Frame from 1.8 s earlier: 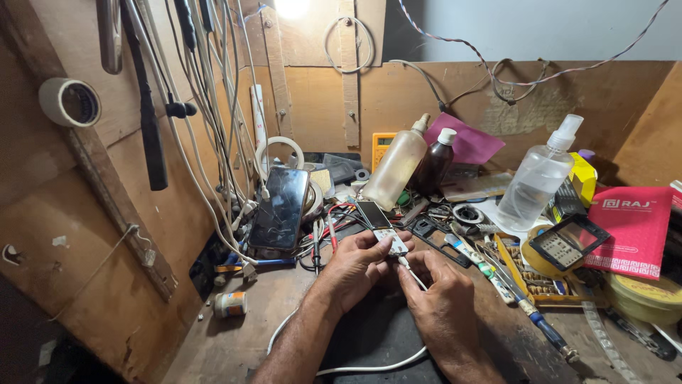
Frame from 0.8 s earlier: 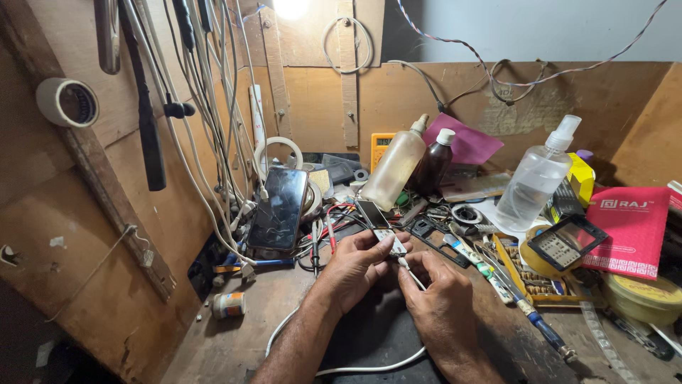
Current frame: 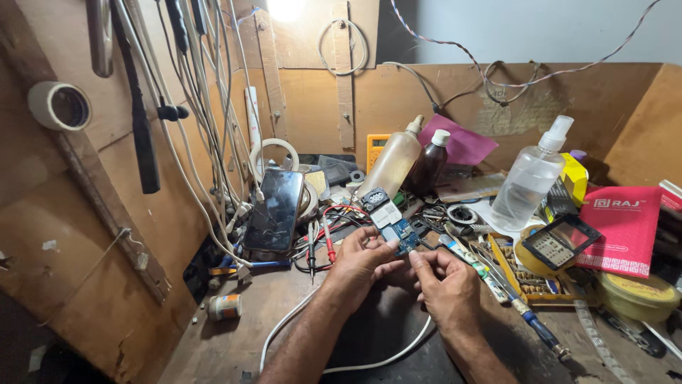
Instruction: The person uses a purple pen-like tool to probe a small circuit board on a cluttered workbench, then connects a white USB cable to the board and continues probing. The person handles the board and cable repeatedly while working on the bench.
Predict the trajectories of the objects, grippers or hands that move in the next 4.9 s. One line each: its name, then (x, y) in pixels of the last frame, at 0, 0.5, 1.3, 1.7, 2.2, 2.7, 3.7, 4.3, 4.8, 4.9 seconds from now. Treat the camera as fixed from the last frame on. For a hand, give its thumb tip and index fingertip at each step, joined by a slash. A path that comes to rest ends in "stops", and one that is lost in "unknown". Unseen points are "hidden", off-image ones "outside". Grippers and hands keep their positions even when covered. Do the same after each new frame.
small phone circuit board: (389, 221) (381, 224) (359, 220) (357, 218) (358, 218) (375, 218) (382, 212) (379, 214) (349, 193) (355, 186)
white USB cable: (405, 353) (407, 356) (413, 329) (409, 331) (408, 333) (414, 355) (408, 354) stops
left hand: (394, 241)/(390, 232) (400, 246)/(391, 239) (361, 245)/(375, 226) (356, 248)/(374, 226) (360, 244)/(373, 227) (396, 246)/(386, 239) (398, 242)/(387, 229) (399, 240)/(380, 231) (368, 214)/(354, 199) (369, 214)/(348, 200)
right hand: (414, 254)/(412, 260) (403, 255)/(402, 261) (416, 248)/(407, 258) (415, 248)/(408, 260) (412, 249)/(403, 262) (399, 258)/(395, 273) (402, 256)/(400, 271) stops

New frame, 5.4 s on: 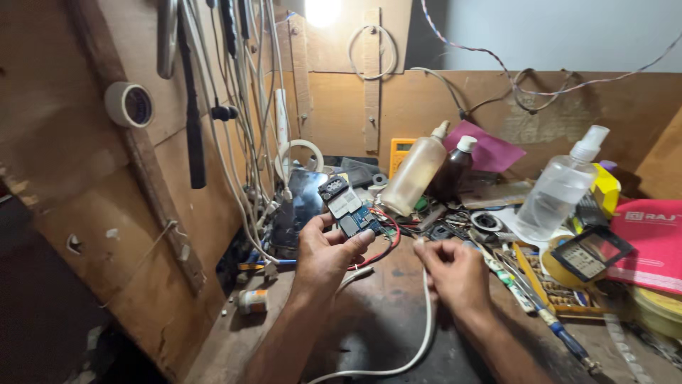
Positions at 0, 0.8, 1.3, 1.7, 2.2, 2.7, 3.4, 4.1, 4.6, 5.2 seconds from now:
small phone circuit board: (350, 209) (363, 226) (426, 267) (445, 271) (444, 274) (411, 261) (449, 258) (406, 263) (406, 258) (404, 256)
white USB cable: (424, 347) (367, 338) (332, 333) stops
left hand: (368, 234)/(349, 216) (381, 255)/(360, 228) (431, 296)/(418, 277) (449, 318)/(443, 282) (421, 256)/(410, 250) (398, 251)/(390, 230) (432, 274)/(430, 267) (416, 263)/(412, 253) (405, 275)/(395, 243) (406, 270)/(392, 236)
right hand: (418, 245)/(419, 258) (406, 233)/(401, 227) (417, 278)/(425, 273) (436, 280)/(448, 275) (438, 289)/(455, 267) (430, 275)/(447, 259) (468, 266)/(473, 258) unknown

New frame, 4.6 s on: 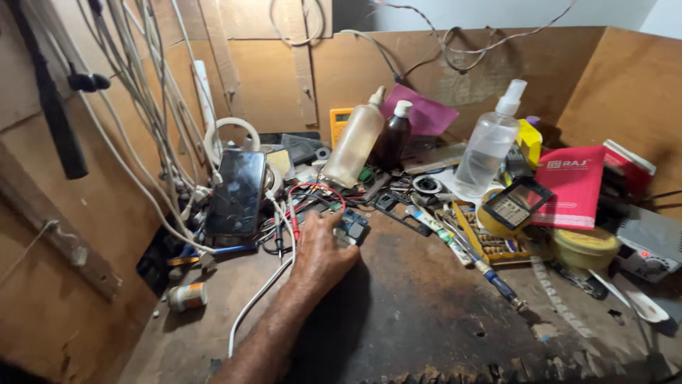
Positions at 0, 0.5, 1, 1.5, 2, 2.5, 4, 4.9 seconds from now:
purple pen-like soldering tool: hidden hidden (404, 204) (409, 218) (409, 222) (407, 223) stops
left hand: (350, 247)/(338, 215) (350, 241)/(332, 209) (349, 243)/(330, 227) (352, 243)/(336, 235) stops

